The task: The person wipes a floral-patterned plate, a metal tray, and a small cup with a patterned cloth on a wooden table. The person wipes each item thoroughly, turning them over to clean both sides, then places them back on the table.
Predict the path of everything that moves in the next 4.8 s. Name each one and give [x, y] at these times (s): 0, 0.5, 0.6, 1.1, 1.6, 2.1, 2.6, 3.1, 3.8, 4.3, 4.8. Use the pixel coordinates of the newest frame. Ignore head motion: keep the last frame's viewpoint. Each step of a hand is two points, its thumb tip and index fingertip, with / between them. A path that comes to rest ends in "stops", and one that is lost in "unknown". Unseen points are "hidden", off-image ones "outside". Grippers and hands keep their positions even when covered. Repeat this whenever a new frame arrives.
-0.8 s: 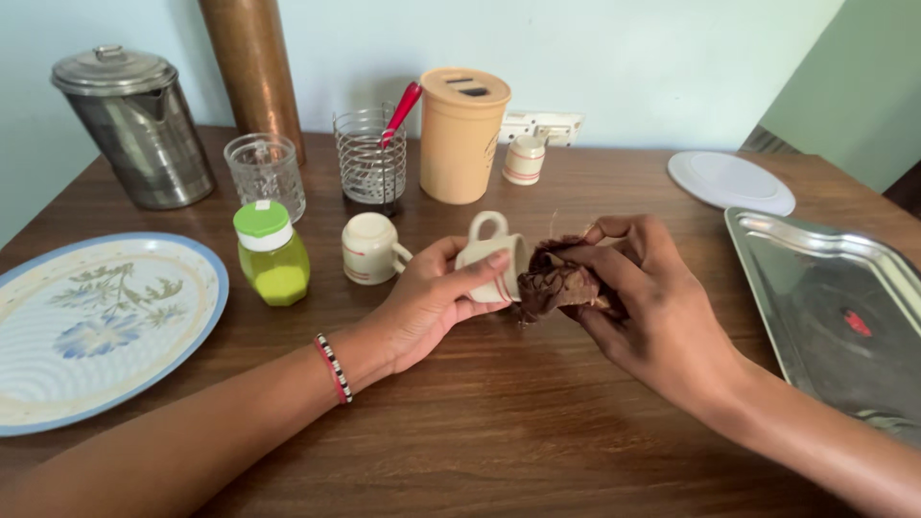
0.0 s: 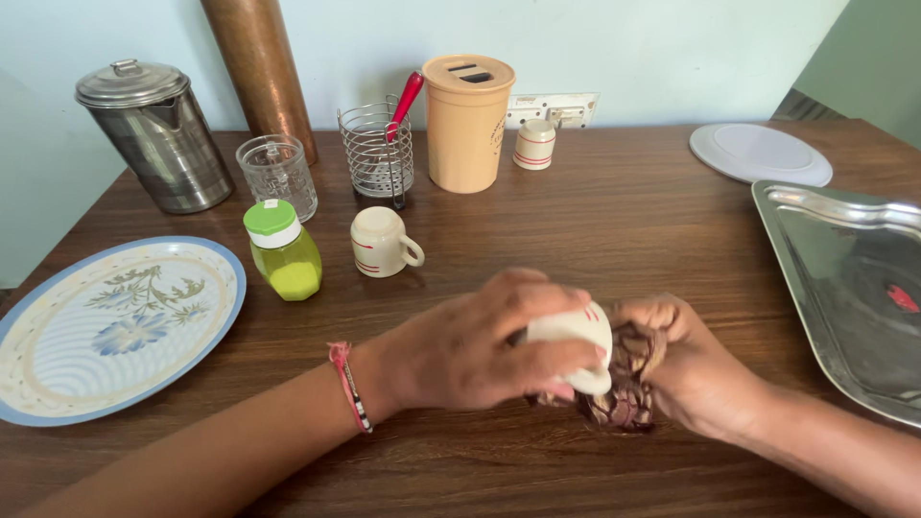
small cream cup with red stripes: [573, 342] [544, 344] [545, 338] [570, 337] [565, 350] [558, 295] [537, 279] [538, 288] [564, 291] [560, 308] [535, 283]
brown patterned cloth: [622, 381] [564, 396] [559, 392] [611, 353] [605, 405] [629, 343] [677, 240] [565, 372] [646, 382] [643, 346] [635, 286]
left hand: [575, 402]/[592, 334] [570, 296]/[552, 347] [578, 292]/[552, 349] [616, 377]/[566, 305] [572, 412]/[588, 319] [540, 297]/[565, 269] [488, 243]/[543, 277] [533, 285]/[545, 267] [537, 337]/[569, 280] [539, 314]/[557, 259] [554, 331]/[547, 298]
right hand: [610, 358]/[603, 356] [606, 381]/[595, 370] [609, 375]/[595, 362] [591, 375]/[595, 388] [608, 359]/[581, 351] [641, 298]/[619, 280] [698, 209]/[674, 213] [577, 397]/[547, 293] [624, 347]/[571, 292] [614, 318]/[583, 300] [634, 273]/[623, 252]

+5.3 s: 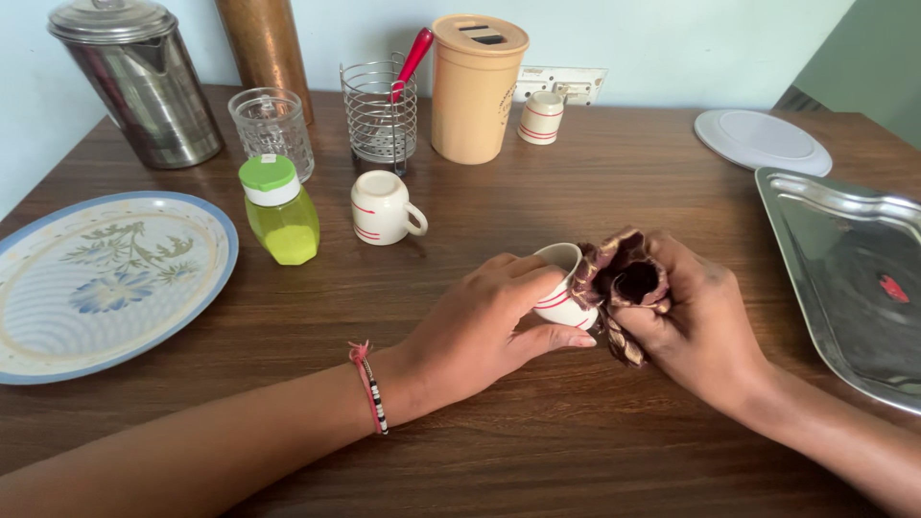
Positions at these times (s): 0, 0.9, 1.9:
small cream cup with red stripes: [563, 289] [572, 266] [565, 261]
brown patterned cloth: [623, 285] [677, 240] [633, 293]
left hand: [584, 343]/[560, 303] [547, 261]/[568, 275] [545, 264]/[571, 266]
right hand: [613, 301]/[615, 263] [685, 240]/[666, 216] [617, 281]/[610, 233]

